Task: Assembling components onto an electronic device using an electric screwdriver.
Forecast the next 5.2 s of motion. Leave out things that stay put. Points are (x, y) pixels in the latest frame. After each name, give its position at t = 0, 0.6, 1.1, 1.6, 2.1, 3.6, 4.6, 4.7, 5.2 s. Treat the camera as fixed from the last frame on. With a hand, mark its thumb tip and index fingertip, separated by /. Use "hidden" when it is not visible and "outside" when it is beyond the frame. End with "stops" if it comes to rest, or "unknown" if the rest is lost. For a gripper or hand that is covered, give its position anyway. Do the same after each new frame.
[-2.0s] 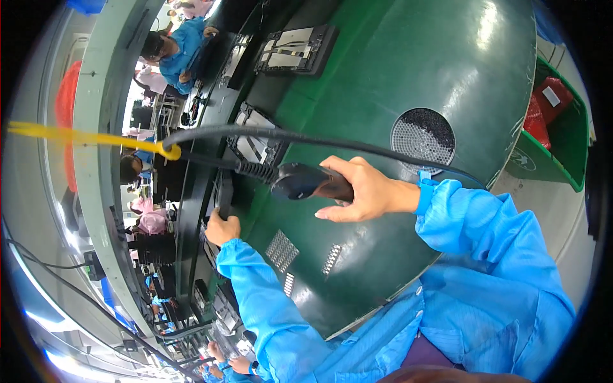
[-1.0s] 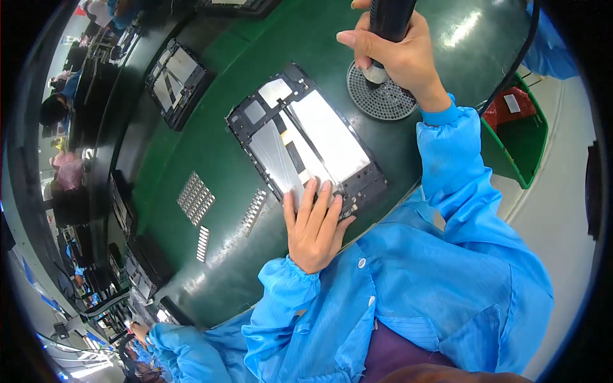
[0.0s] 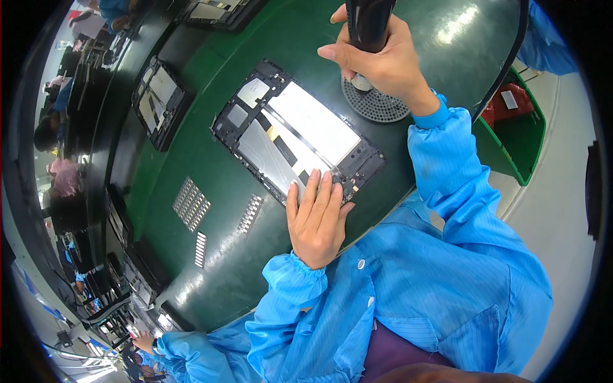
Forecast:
black electric screwdriver: (368, 29) (386, 14) (382, 20) (316, 52) (207, 96) (162, 172) (369, 22) (365, 26) (352, 25)
strip of small metal clips: (251, 214) (251, 214) (267, 208) (262, 210) (270, 200) (270, 200) (258, 209) (254, 209) (240, 208)
left hand: (346, 206)/(336, 186) (349, 214)/(340, 195) (258, 228)/(247, 223) (246, 225)/(238, 227) (251, 149)/(251, 146) (229, 183)/(230, 177) (247, 226)/(239, 225) (244, 228)/(238, 228) (261, 229)/(255, 226)
right hand: (328, 50)/(338, 23) (340, 49)/(339, 16) (320, 50)/(318, 3) (270, 95)/(254, 42) (201, 151)/(170, 109) (170, 192)/(160, 158) (322, 52)/(336, 18) (319, 56)/(330, 23) (307, 57)/(316, 26)

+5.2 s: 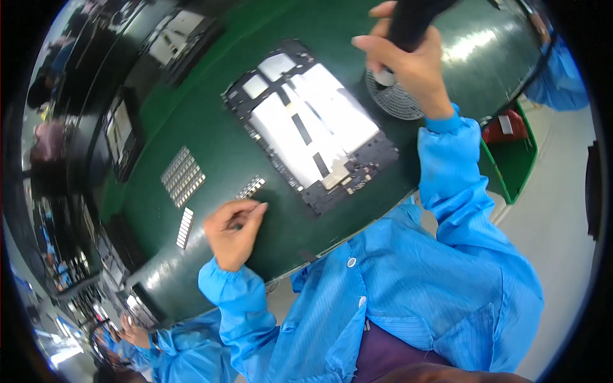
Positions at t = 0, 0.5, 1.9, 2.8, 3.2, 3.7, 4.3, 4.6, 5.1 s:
black electric screwdriver: (410, 24) (211, 61) (243, 66) (393, 45) (397, 49) (336, 57) (310, 55) (352, 26) (465, 29)
open tablet chassis: (310, 124) (310, 124) (310, 124) (310, 124) (270, 75) outside outside outside hidden
open tablet chassis: (122, 134) (122, 134) (122, 134) (122, 134) (122, 134) (122, 134) (117, 102) (230, 121) (297, 128)
left hand: (262, 208)/(256, 204) (241, 163)/(238, 157) (203, 169)/(199, 166) (263, 180)/(262, 159) (311, 147)/(296, 116) (160, 107)/(155, 93) (90, 154)/(84, 142) (203, 184)/(185, 165) (369, 205)/(341, 152)
right hand: (362, 38)/(374, 15) (177, 101)/(180, 62) (195, 87)/(204, 51) (327, 69)/(331, 32) (324, 89)/(336, 41) (304, 86)/(310, 61) (294, 93)/(300, 59) (313, 75)/(328, 37) (445, 61)/(460, 30)

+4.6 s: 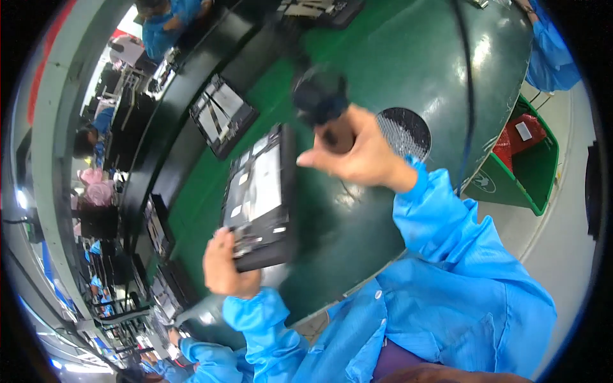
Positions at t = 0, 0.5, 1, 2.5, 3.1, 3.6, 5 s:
black electric screwdriver: (326, 113) (413, 79) (407, 72) (354, 105) (235, 193) (248, 175) (244, 176)
open tablet chassis: (259, 196) (315, 192) (318, 185) (332, 190) stops
left hand: (244, 244)/(228, 232) (384, 248)/(352, 208) (382, 217)/(369, 191) (294, 206)/(292, 203) (293, 195)/(290, 195) (294, 197)/(291, 196) (262, 255)/(253, 253)
right hand: (303, 163)/(311, 127) (404, 118)/(410, 82) (373, 89)/(381, 65) (323, 138)/(312, 93) (248, 226)/(232, 199) (234, 208)/(233, 180) (239, 226)/(234, 195)

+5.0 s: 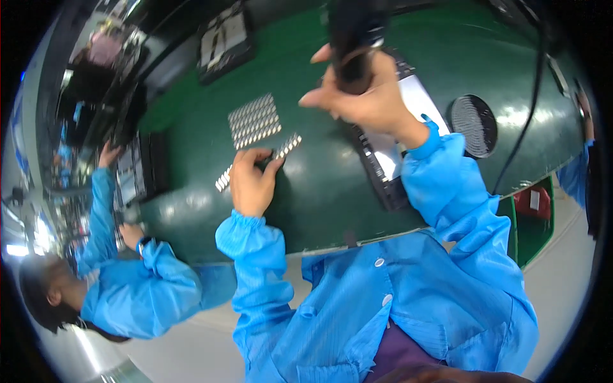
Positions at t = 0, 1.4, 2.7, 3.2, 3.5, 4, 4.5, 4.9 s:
black electric screwdriver: (352, 53) (520, 84) (532, 83) (538, 90) (530, 87) (517, 78) (514, 79) (505, 76)
strip of small metal clips: (287, 146) hidden (301, 145) stops
left hand: (276, 161)/(266, 155) (316, 140)/(313, 130) (470, 124)/(465, 109) (457, 124)/(455, 117) (458, 171)/(465, 163) (454, 142)/(465, 137) (453, 163)/(473, 152) (419, 143)/(432, 127)
right hand: (306, 103)/(321, 67) (502, 92)/(514, 77) (504, 76)/(514, 57) (513, 77)/(525, 62) (504, 75)/(515, 61) (489, 70)/(498, 60) (488, 70)/(498, 58) (480, 70)/(488, 59)

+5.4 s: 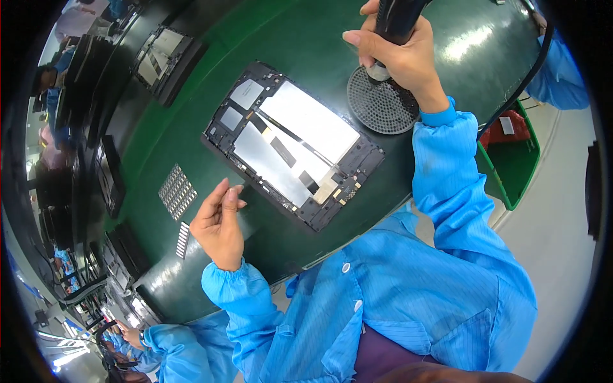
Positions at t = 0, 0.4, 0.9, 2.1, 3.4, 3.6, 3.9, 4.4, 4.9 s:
black electric screwdriver: (396, 21) (400, 11) (192, 88) (191, 94) (440, 322) (464, 290) (311, 89) (282, 117) (283, 84)
open tablet chassis: (292, 146) (292, 146) (292, 146) (292, 146) (291, 135) (247, 108) (162, 59) (222, 8) (222, 8)
open tablet chassis: hidden hidden (95, 216) (95, 216) (95, 216) (95, 216) (95, 216) (123, 112) (121, 156)
left hand: (231, 191)/(226, 176) (246, 203)/(244, 197) (238, 174)/(240, 163) (234, 176)/(235, 165) (346, 208)/(338, 188) (302, 162)/(290, 139) (201, 80)/(192, 75) (137, 151)/(128, 138) (110, 204)/(100, 188)
right hand: (353, 34)/(366, 15) (353, 36)/(358, 8) (169, 129)/(157, 86) (175, 133)/(175, 101) (437, 379)/(434, 380) (458, 340)/(445, 341) (313, 200)/(261, 107) (275, 181)/(261, 135) (281, 160)/(274, 122)

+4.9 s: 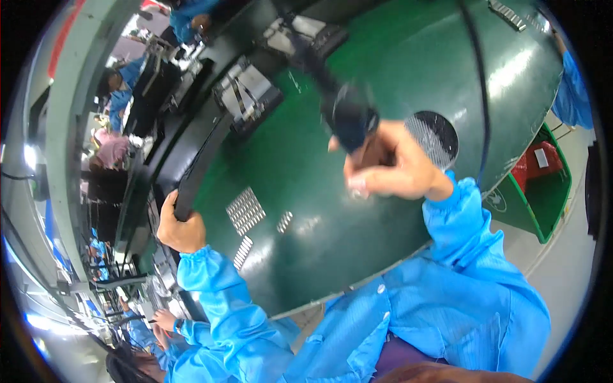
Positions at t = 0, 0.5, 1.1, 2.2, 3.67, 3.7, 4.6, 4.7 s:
black electric screwdriver: (354, 129) (455, 91) (478, 85) (489, 75) (461, 80) (465, 81) (304, 134) (287, 139)
open tablet chassis: (201, 168) (335, 183) (348, 173) stops
left hand: (180, 207)/(173, 191) (372, 258)/(348, 217) (405, 216)/(383, 168) (420, 149)/(397, 98) (323, 216)/(321, 209) (316, 210)/(312, 205) (311, 171)/(308, 170) (311, 171)/(308, 170)
right hand: (352, 185)/(346, 157) (406, 109)/(416, 78) (471, 104)/(479, 73) (453, 76)/(464, 48) (416, 104)/(418, 74) (422, 100)/(424, 73) (274, 165)/(266, 128) (257, 167)/(256, 134)

